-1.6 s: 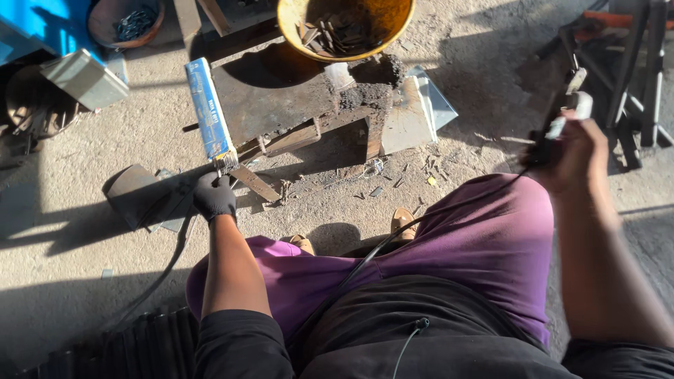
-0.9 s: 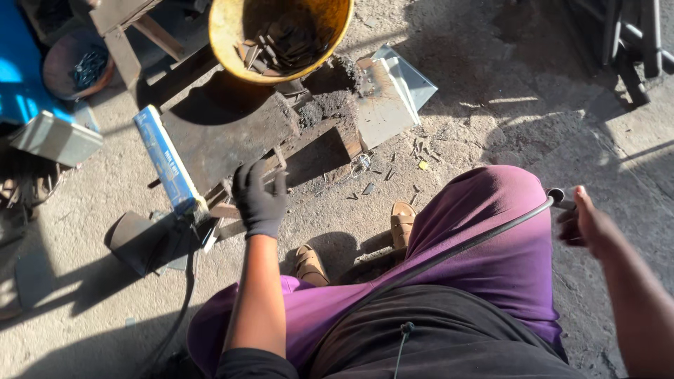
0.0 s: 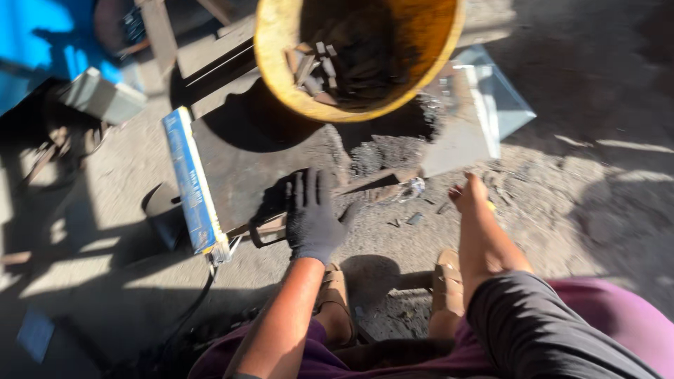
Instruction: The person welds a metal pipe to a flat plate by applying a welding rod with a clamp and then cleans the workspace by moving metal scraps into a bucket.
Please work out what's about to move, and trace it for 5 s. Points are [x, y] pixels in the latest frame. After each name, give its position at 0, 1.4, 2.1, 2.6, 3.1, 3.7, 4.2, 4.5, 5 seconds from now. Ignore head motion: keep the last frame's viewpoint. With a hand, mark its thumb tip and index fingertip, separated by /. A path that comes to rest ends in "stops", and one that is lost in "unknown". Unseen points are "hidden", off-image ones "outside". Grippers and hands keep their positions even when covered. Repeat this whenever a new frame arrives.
grey metal plate with bracket: [455, 128] [529, 100] [600, 255] [208, 245] [256, 223] [253, 213] [243, 230] stops
left hand: [356, 203]/[319, 169] [297, 206]/[255, 192] [497, 264]/[505, 245] [239, 288]/[237, 261] [273, 241]/[276, 220] [276, 233]/[280, 207] [194, 302]/[195, 295] [245, 364]/[242, 358] outside
right hand: [464, 167]/[466, 174] [559, 101]/[556, 101] [667, 289]/[665, 289] [419, 334]/[405, 305] [487, 320]/[473, 295] [527, 307]/[513, 284] [452, 302]/[444, 286] [371, 294]/[364, 288] [226, 370]/[218, 370]

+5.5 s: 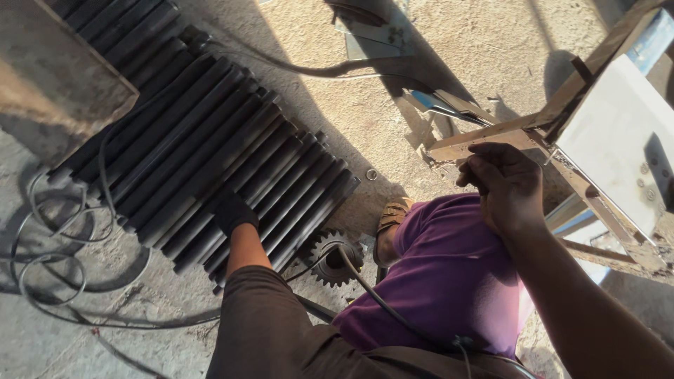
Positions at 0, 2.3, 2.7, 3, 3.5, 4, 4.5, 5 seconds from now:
black welding electrode clamp: hidden hidden outside outside outside outside outside [671, 238]
dark metal pipe: [216, 184] outside outside outside [636, 32] [673, 65] [643, 54] [626, 4]
left hand: [241, 205]/[228, 187] [640, 91]/[617, 48] [629, 81]/[594, 25] [644, 84]/[630, 24] [659, 79]/[641, 50] outside/[671, 81] [652, 119]/[643, 78] [630, 117]/[620, 68]

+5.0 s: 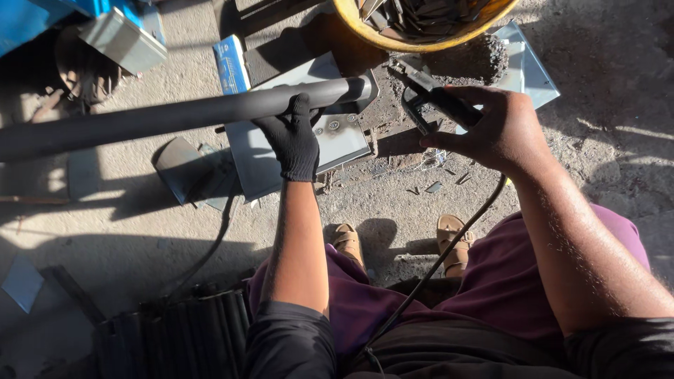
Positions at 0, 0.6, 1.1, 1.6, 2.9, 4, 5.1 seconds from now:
black welding electrode clamp: [440, 100] [435, 96] [434, 100] [436, 102] [431, 109] [424, 112] [424, 112]
dark metal pipe: [190, 114] [206, 92] [212, 97] [220, 90] [244, 89] [264, 90] [266, 92]
left hand: [302, 97]/[260, 90] [313, 92]/[263, 77] [314, 94]/[266, 79] [318, 93]/[264, 79] [321, 92]/[259, 80] [322, 96]/[264, 83] [322, 98]/[263, 86]
right hand: [428, 143]/[448, 89] [423, 139]/[445, 89] [423, 143]/[445, 94] [427, 140]/[445, 97] [423, 152]/[442, 103] [416, 154]/[437, 102] [415, 152]/[437, 104]

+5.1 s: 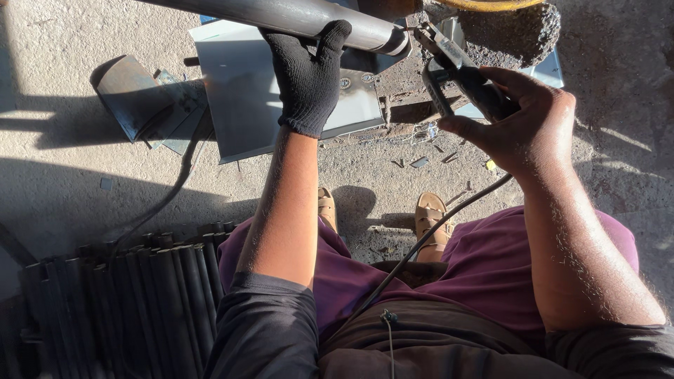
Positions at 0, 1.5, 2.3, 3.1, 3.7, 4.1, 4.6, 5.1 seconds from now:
dark metal pipe: [272, 12] [268, 10] [274, 10] [274, 12] [279, 13] [286, 13] [286, 17] [288, 19]
right hand: [446, 122]/[481, 68] [443, 118]/[472, 72] [453, 111]/[489, 61] [449, 119]/[481, 70] [453, 119]/[484, 71] [452, 121]/[487, 69] [468, 109]/[492, 65] [458, 109]/[483, 68]

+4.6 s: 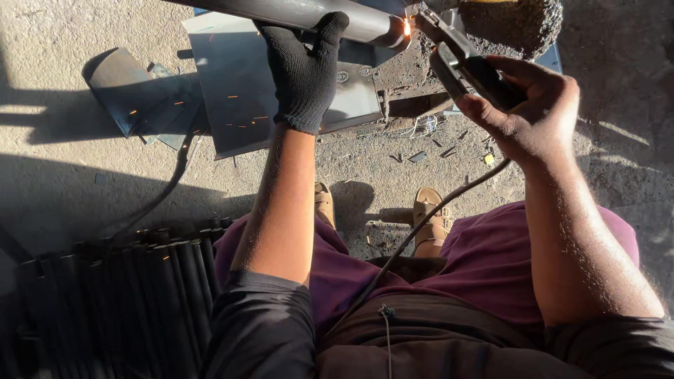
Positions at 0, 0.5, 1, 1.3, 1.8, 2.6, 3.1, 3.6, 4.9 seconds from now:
black welding electrode clamp: [470, 63] [467, 66] [584, 42] [638, 47] [495, 129] [500, 112] [496, 116] [502, 124] [529, 116]
dark metal pipe: [279, 8] [281, 10] [269, 3] [276, 3] outside stops
thin welding rod: hidden hidden hidden hidden hidden [241, 144] [262, 203] [291, 189] [455, 134]
left hand: [341, 23]/outside [340, 23]/outside [332, 19]/outside [305, 20]/outside [204, 100]/[208, 110] [249, 128]/[254, 133] [282, 259]/[268, 251] [242, 197]/[258, 185] [427, 166]/[422, 153]
right hand: [464, 105]/[487, 61] [454, 105]/[479, 64] outside/[569, 23] outside/[609, 46] [493, 153]/[514, 123] [491, 144]/[515, 115] [485, 151]/[510, 115] [488, 156]/[520, 115] [521, 148]/[535, 112]

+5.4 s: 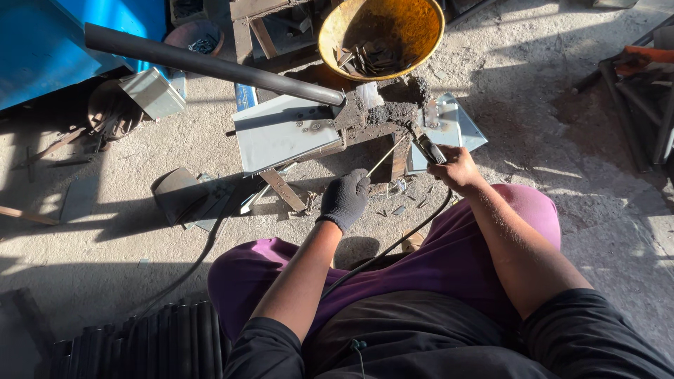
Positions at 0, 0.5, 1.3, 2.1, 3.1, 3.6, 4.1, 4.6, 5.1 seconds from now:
black welding electrode clamp: [427, 147] [424, 148] [418, 161] [361, 184] [377, 161] [360, 189] [364, 185] [366, 190] [372, 187]
dark metal pipe: [214, 67] [214, 67] [214, 67] [247, 87] [265, 91] [267, 92] [276, 96] [277, 98] [281, 99]
thin welding rod: [383, 158] [380, 156] [365, 128] [323, 142] [330, 124] [324, 155] [327, 146] [330, 151] [335, 150]
left hand: [367, 179]/[365, 173] [358, 176]/[358, 171] [312, 142]/[310, 143] [271, 83]/[259, 85] [275, 85]/[266, 87] [272, 84]/[262, 84] [273, 87]/[260, 88] [271, 88]/[266, 93] [273, 90]/[268, 93]
right hand: [430, 169]/[428, 150] [422, 172]/[424, 151] [421, 172]/[410, 164] [367, 205]/[362, 166] [363, 192]/[374, 143] [367, 203]/[358, 173] [368, 200]/[362, 169] [372, 202]/[366, 176] [378, 203]/[372, 174]

